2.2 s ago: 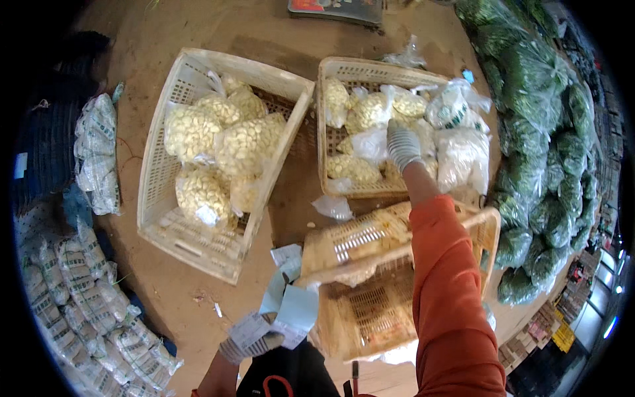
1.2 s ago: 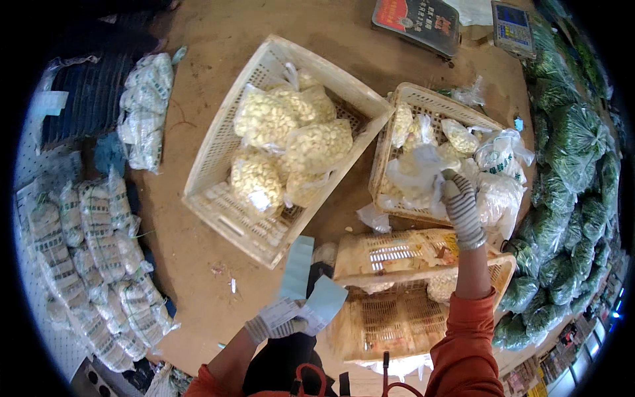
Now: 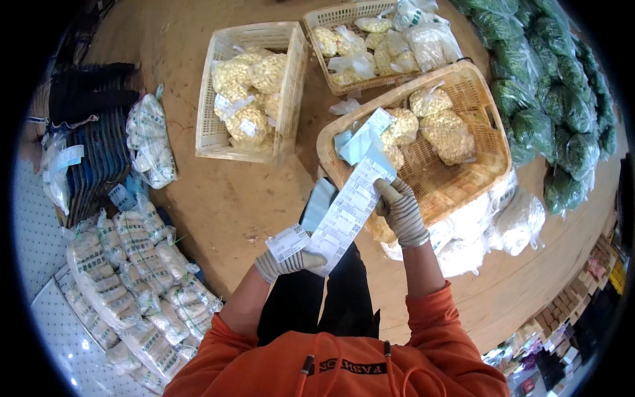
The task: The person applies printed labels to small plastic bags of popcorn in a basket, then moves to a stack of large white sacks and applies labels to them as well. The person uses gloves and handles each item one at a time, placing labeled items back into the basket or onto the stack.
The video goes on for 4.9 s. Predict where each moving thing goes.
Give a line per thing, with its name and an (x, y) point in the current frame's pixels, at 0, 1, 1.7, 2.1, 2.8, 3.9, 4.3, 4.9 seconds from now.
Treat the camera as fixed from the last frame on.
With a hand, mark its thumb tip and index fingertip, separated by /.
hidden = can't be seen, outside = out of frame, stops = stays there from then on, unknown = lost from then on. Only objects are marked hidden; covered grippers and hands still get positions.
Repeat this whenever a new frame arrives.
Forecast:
strip of printed labels on blue backing: (349, 206) (332, 203) (330, 221) (324, 218) (348, 207) (356, 190) (336, 199) (322, 170)
large clear bag of pale kernels: (446, 134) (446, 134) (446, 134) (446, 134) (446, 134) (438, 136) (397, 176) (255, 111)
left hand: (327, 261)/(330, 244) (308, 248)/(311, 234) (283, 257)/(289, 245) (282, 255)/(286, 245) (325, 246)/(328, 233) (341, 236)/(339, 228) (311, 238)/(304, 228) (314, 197)/(315, 181)
right hand: (379, 181)/(376, 185) (331, 233)/(326, 236) (373, 202)/(369, 200) (355, 209)/(352, 212) (411, 209)/(403, 207) (441, 147)/(448, 140) (406, 177)/(412, 161) (322, 181)/(323, 190)

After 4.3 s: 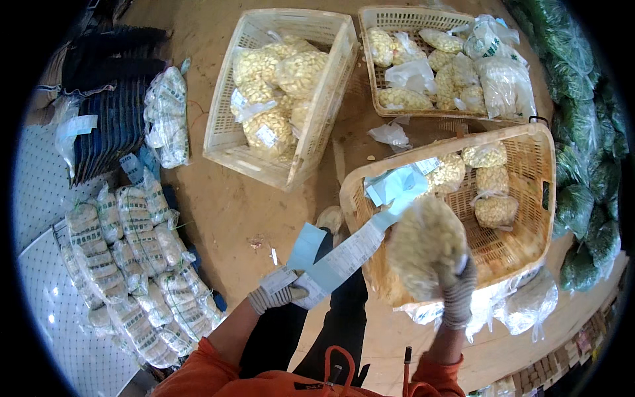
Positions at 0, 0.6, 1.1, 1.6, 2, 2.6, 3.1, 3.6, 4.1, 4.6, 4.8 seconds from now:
strip of printed labels on blue backing: (349, 253) (339, 236) (372, 232) (382, 236) (389, 239) (331, 276) (347, 224) (365, 235) (378, 236) (377, 213) (375, 220)
large clear bag of pale kernels: (427, 246) (278, 119) stops
small clear bag of pale kernels: (495, 210) (495, 210) (495, 210) (493, 210) (497, 211) (374, 201) (235, 132) stops
left hand: (309, 294)/(305, 276) (320, 268)/(327, 244) (360, 284)/(360, 271) (341, 290)/(341, 277) (355, 296)/(357, 285) (315, 298)/(314, 283) (336, 257)/(342, 235) (342, 275)/(349, 257) (338, 291)/(339, 276) (348, 278)/(349, 271) (344, 277)/(345, 271)
right hand: (437, 261)/(451, 240) (334, 256)/(334, 261) (366, 273)/(371, 258) (504, 213)/(514, 217) (487, 204)/(511, 213) (391, 239)/(423, 202) (356, 244)/(353, 247) (381, 244)/(389, 239) (451, 231)/(444, 231) (487, 175)/(500, 173) (482, 184)/(498, 181)

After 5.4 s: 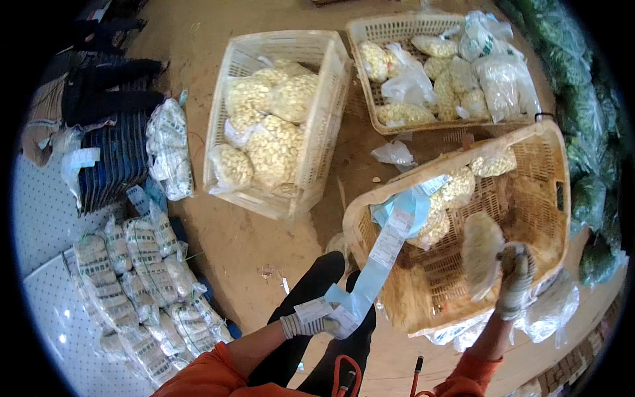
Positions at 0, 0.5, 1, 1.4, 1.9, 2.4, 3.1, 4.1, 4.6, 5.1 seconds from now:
strip of printed labels on blue backing: (377, 263) (321, 265) (349, 276) (370, 278) (381, 250) (385, 246) (331, 265) (350, 260) (356, 255) (365, 252)
small clear bag of pale kernels: (481, 253) (281, 95) (303, 59) stops
large clear bag of pale kernels: (455, 186) (455, 186) (455, 186) (455, 186) (455, 186) (452, 186) (440, 238) (273, 89) stops
clear bag of pale kernels: (434, 206) (434, 206) (434, 206) (434, 206) (434, 206) (434, 206) (434, 206) (434, 206) (434, 206) (422, 211)
left hand: (340, 325)/(343, 315) (299, 294)/(305, 272) (325, 315)/(337, 291) (337, 328)/(345, 311) (325, 318)/(330, 299) (337, 317)/(341, 301) (298, 312)/(299, 300) (324, 307)/(329, 289) (309, 303)/(312, 284) (320, 309)/(324, 296)
right hand: (523, 247)/(512, 257) (304, 220)/(292, 217) (367, 287)/(369, 294) (390, 306)/(387, 297) (480, 198)/(485, 195) (447, 183)/(457, 161) (458, 252)/(464, 234) (333, 297)/(346, 281) (459, 225)/(462, 225) (420, 208)/(432, 196)

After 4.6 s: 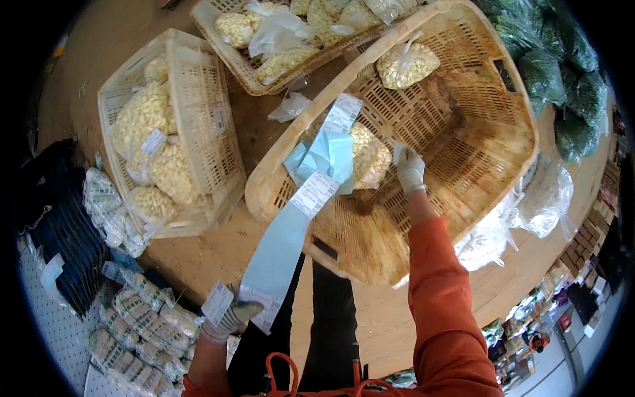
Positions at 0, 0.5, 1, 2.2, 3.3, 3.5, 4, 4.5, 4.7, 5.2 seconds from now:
strip of printed labels on blue backing: (286, 236) (295, 228) (271, 261) (269, 287) (303, 209) (302, 208) (280, 242) (252, 257) (233, 274) (257, 281)
clear bag of pale kernels: (363, 149) (353, 151) (406, 210) (140, 162) stops
clear bag of pale kernels: (374, 169) (374, 169) (374, 169) (374, 169) (377, 165) (375, 171) (408, 203) (183, 181) (159, 195) (159, 195)
left hand: (261, 308)/(258, 286) (274, 309)/(275, 292) (261, 326)/(256, 310) (266, 334)/(267, 305) (265, 307)/(260, 280) (262, 301)/(261, 275) (261, 311)/(258, 296) (250, 299)/(244, 291) (240, 316)/(238, 277) (253, 337)/(252, 302)
right hand: (399, 149)/(403, 147) (350, 148)/(360, 130) (412, 221)/(426, 205) (284, 292)/(289, 293) (373, 159)/(386, 153) (377, 160)/(393, 158) (406, 210)/(416, 204) (234, 309)/(250, 256) (249, 312)/(253, 304) (274, 293)/(274, 297)

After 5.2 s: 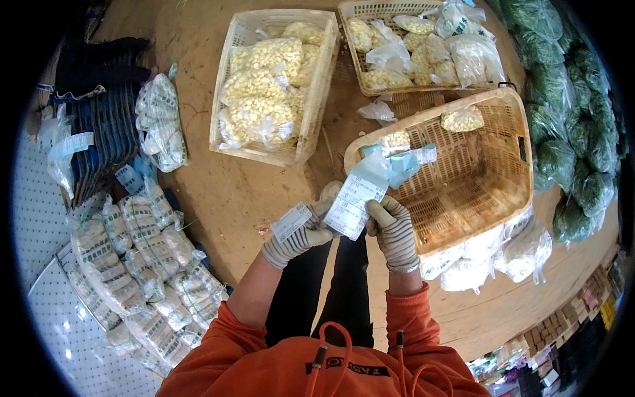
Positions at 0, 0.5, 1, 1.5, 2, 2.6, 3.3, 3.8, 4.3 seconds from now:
strip of printed labels on blue backing: (361, 194) (381, 196) (427, 197) (404, 184) (380, 180) (380, 169) (376, 168) (401, 167) (394, 165)
small knotted bag of pale kernels: (461, 119) (461, 119) (461, 119) (461, 119) (464, 126) (467, 135) (277, 94) stops
left hand: (331, 236)/(342, 211) (374, 260)/(391, 221) (412, 226)/(413, 211) (386, 207)/(389, 195) (343, 204)/(341, 197) (351, 213)/(347, 208) (363, 188)/(361, 179) (358, 187)/(348, 167) (373, 191)/(375, 178)
right hand: (372, 203)/(368, 207) (382, 260)/(381, 249) (447, 214)/(452, 203) (450, 194)/(443, 194) (466, 122)/(472, 127) (475, 150)/(473, 151) (408, 183)/(399, 195) (417, 182)/(411, 173) (422, 174)/(427, 169)

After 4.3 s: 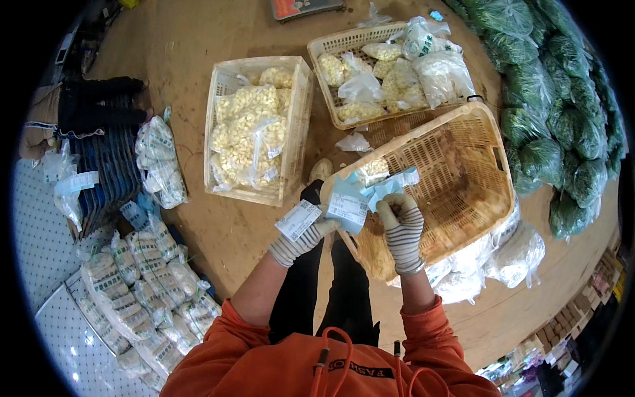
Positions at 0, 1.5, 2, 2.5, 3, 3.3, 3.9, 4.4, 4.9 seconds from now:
strip of printed labels on blue backing: (352, 201) (365, 201) (355, 204) (361, 182) (364, 213) (312, 288) (159, 302) (114, 277) (94, 239)
large orange plastic basket: (427, 189) (427, 189) (427, 189) (430, 192) (431, 208) (428, 222) (257, 214) (180, 200) (123, 171)
small clear bag of pale kernels: (356, 66) (364, 76) (351, 57) (242, 82) (242, 82) hidden hidden hidden hidden
left hand: (337, 226)/(339, 213) (323, 218)/(324, 223) (335, 230)/(342, 229) (331, 190)/(326, 189) (354, 193)/(345, 192) (273, 275)/(274, 261) (133, 279)/(144, 273) (99, 267)/(106, 263) (88, 247)/(93, 244)
right hand: (377, 207)/(382, 201) (354, 72)/(363, 63) (338, 53)/(337, 51) (449, 210)/(465, 213) (474, 264)/(478, 256) (497, 330)/(514, 308) (357, 373)/(400, 350) (229, 291)/(260, 246) (108, 147)/(113, 135)

